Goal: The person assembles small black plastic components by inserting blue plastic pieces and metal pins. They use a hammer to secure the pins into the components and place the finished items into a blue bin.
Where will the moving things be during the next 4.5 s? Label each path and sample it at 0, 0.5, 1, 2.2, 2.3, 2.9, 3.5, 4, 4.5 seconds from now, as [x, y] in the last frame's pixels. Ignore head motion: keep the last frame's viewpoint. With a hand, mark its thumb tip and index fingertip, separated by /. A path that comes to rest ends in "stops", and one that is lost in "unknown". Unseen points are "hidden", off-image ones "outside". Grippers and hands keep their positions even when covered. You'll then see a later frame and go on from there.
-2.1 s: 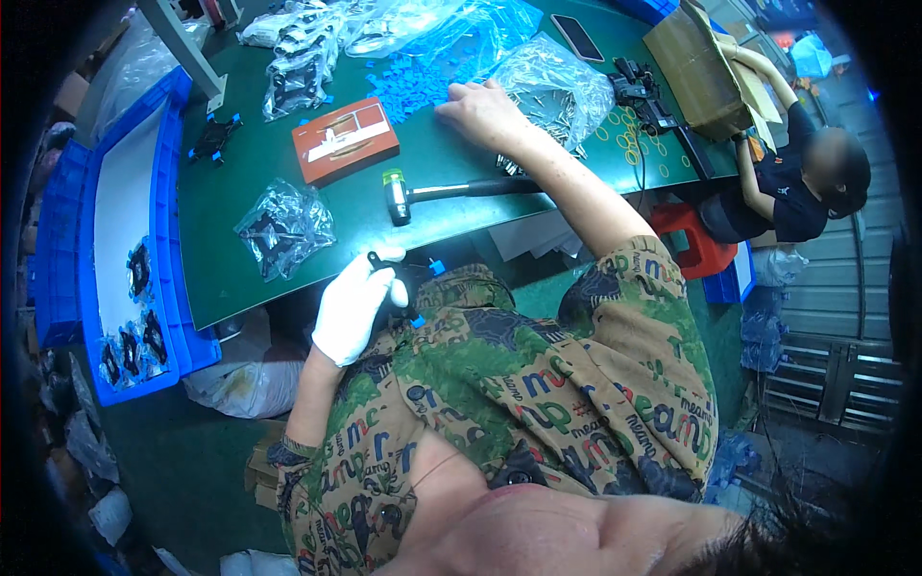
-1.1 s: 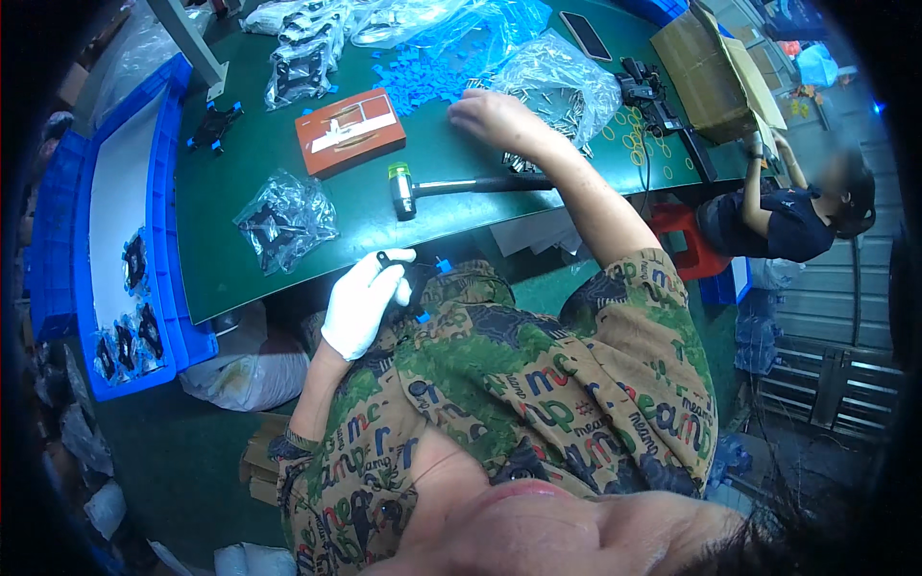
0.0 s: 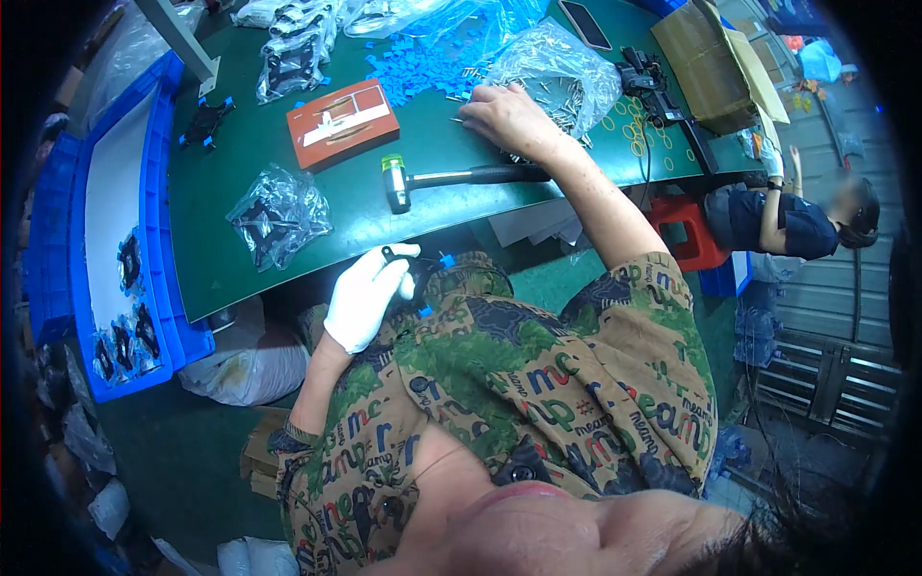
black X-shaped plastic frame with blue tips: hidden [418, 276] [413, 276] [415, 289] [415, 288] [413, 303] [414, 301] [402, 296] [405, 300]
small metal pin: [457, 120] [458, 123] hidden hidden hidden [387, 263] stops
right hand: [470, 123]/[465, 113] [466, 123]/[457, 113] [423, 206]/[416, 201] [396, 262]/[390, 254] [395, 262]/[389, 254] [401, 262]/[379, 251] [401, 264]/[385, 254] [420, 143]/[406, 127] [434, 109]/[434, 101]

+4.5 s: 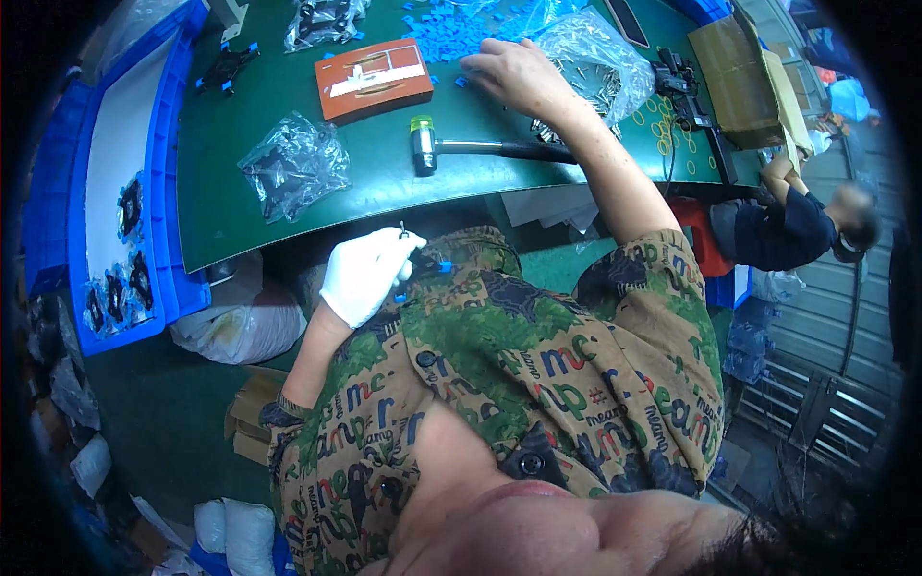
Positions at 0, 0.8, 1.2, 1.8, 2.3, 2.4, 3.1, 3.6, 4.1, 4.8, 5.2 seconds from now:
black X-shaped plastic frame with blue tips: [418, 266] [421, 269] [426, 271] [427, 273] [432, 280] [436, 284] [422, 284] [374, 245] [320, 230] [370, 67] [362, 66]
mallet with yellow-green tip: [487, 147] [487, 147] [487, 147] [487, 147] [487, 147] [487, 147] [487, 147] [487, 147] [487, 147] [483, 149] [493, 106]
small blue plastic piece: [461, 81] hidden hidden [416, 235] [420, 241] [425, 246] hidden hidden hidden hidden hidden
left hand: [409, 243]/[419, 246] [415, 247]/[423, 247] [415, 247]/[415, 259] [418, 249]/[416, 262] [423, 257]/[420, 270] [426, 264]/[427, 269] [418, 267]/[428, 278] [339, 257]/[358, 215] [280, 233]/[299, 196] [350, 53]/[356, 42] [341, 53]/[345, 46]
right hand: [468, 76]/[468, 69] [447, 128]/[450, 121] [421, 234]/[427, 225] [427, 236]/[435, 229] [434, 247]/[439, 236] [437, 251]/[442, 241] [424, 275]/[454, 278] [523, 98]/[505, 88] [524, 100]/[512, 90] [468, 154]/[475, 139] [474, 119]/[479, 103]

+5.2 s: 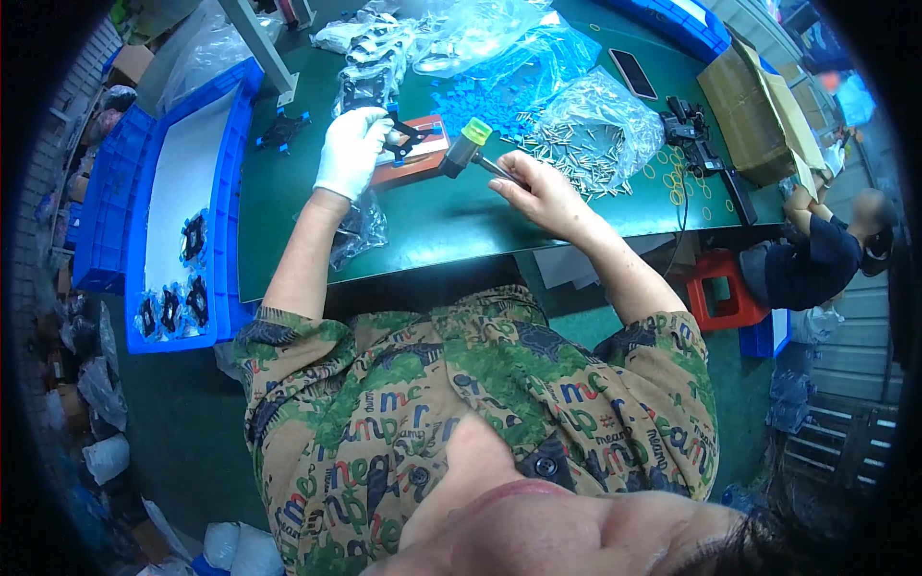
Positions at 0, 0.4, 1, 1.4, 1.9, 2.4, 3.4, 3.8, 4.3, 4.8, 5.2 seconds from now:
black X-shaped plastic frame with blue tips: [402, 138] [403, 140] [394, 138] [377, 140] [408, 136] [409, 135] [264, 208] [269, 172] stops
mallet with yellow-green tip: [504, 173] [489, 58] [497, 112] [507, 135] [487, 130] [472, 86] [481, 207] stops
small clear plastic bag: [360, 225] [360, 225] [360, 225] [360, 225] [360, 225] [360, 225] [360, 225] [360, 225] [360, 225] [360, 225] [368, 242]
left hand: [384, 127]/[387, 120] [387, 138]/[382, 121] [389, 137]/[380, 113] [376, 144]/[362, 136] [396, 134]/[382, 135] [399, 134]/[386, 134] [263, 190]/[254, 187] [269, 154]/[252, 152] [260, 214]/[253, 202] [302, 185]/[303, 175] [358, 238]/[353, 220]
right hand: [495, 185]/[500, 171] [482, 88]/[480, 55] [498, 127]/[496, 96] [507, 152]/[504, 123] [488, 144]/[483, 113] [476, 114]/[470, 82] [472, 166]/[472, 154] [418, 190]/[410, 174] [339, 186]/[325, 182] [340, 198]/[326, 198] [340, 210]/[321, 206]

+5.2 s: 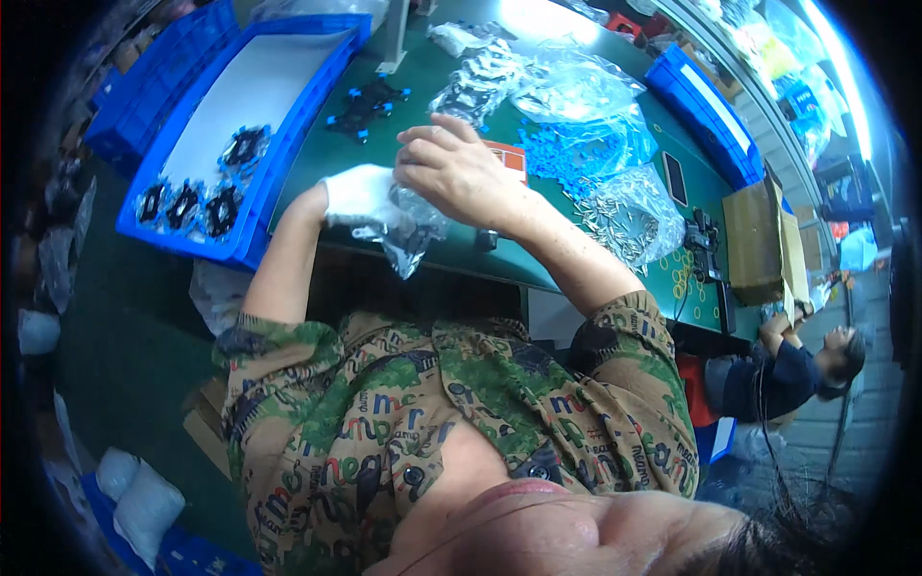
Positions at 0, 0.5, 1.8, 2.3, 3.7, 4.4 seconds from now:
black X-shaped plastic frame: [406, 220] [417, 155] [462, 282] [465, 284] [450, 279] [464, 279]
small clear plastic bag: [408, 230] [440, 152] hidden hidden hidden hidden
left hand: [403, 223]/[401, 205] [414, 164]/[397, 114] [458, 269]/[469, 256] [467, 274]/[475, 262] [463, 266]/[469, 254] [474, 264]/[481, 257]
right hand: [413, 188]/[399, 177] [466, 175]/[460, 187] [582, 226]/[574, 212] [567, 230]/[559, 219] [552, 230]/[554, 225] [556, 187]/[554, 182]

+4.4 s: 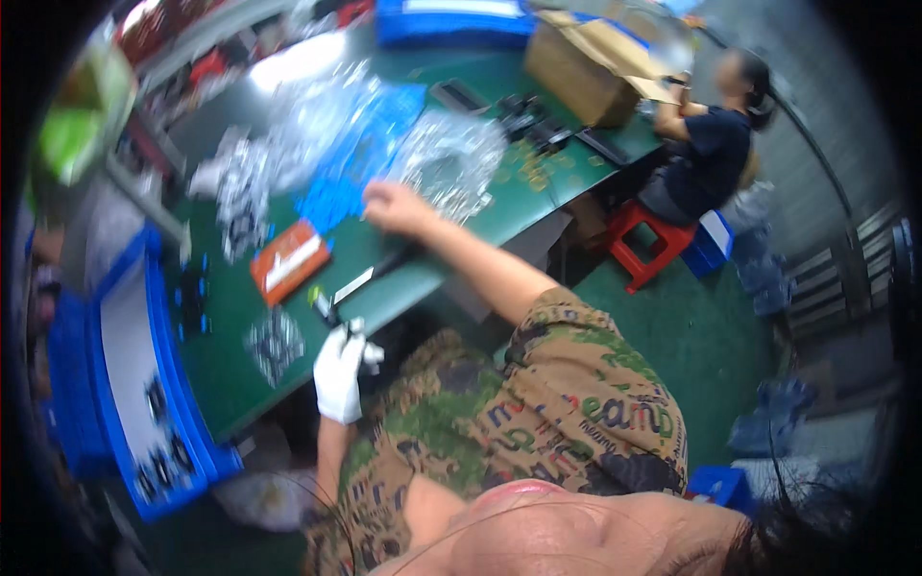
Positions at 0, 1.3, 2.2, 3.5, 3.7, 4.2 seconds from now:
black X-shaped plastic frame: [364, 350] [376, 368] [391, 399] stops
left hand: [353, 339]/[358, 326] [365, 366]/[365, 355] [378, 384]/[387, 385] [376, 385]/[379, 385] [380, 392]/[381, 384] [381, 397]/[384, 389]
right hand: [363, 213]/[361, 209] [353, 348]/[334, 338] [380, 369]/[370, 364] [362, 229]/[349, 233] [365, 233]/[367, 221] [358, 244]/[371, 234]

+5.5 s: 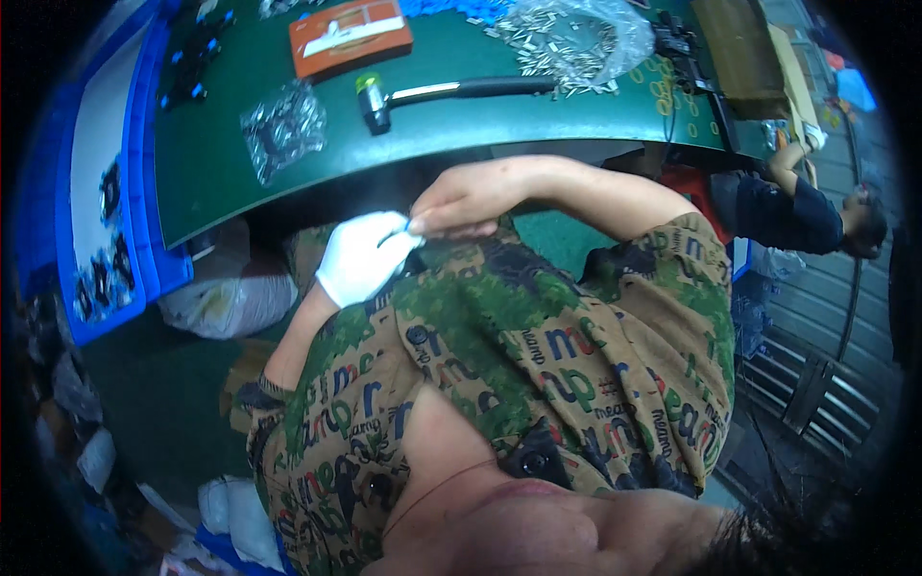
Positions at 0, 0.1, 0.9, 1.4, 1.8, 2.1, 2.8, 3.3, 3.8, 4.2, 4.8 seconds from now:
black X-shaped plastic frame: [413, 256] [408, 249] [402, 187] [408, 183] [411, 181] [414, 191] [414, 220] [418, 225] [420, 226] [409, 223] [398, 237]
small metal pin: hidden hidden hidden hidden [410, 139] [403, 154] [390, 183] [396, 190] [398, 186] [392, 190] [385, 196]
left hand: [412, 237]/[408, 245] [405, 239]/[409, 246] [385, 183]/[399, 164] [393, 180]/[405, 163] [398, 169]/[397, 164] [397, 172]/[394, 170] [396, 198]/[409, 196] [403, 204]/[412, 210] [404, 201]/[414, 208] [393, 199]/[404, 206] [387, 229]/[398, 219]
right hand: [411, 229]/[451, 235] [405, 234]/[446, 240] [487, 35]/[485, 23] [494, 35]/[492, 26] [425, 142]/[424, 143] [405, 160]/[400, 155] [410, 182]/[381, 171] [414, 188]/[397, 178] [412, 188]/[397, 171] [404, 187]/[393, 171] [438, 14]/[429, 8]

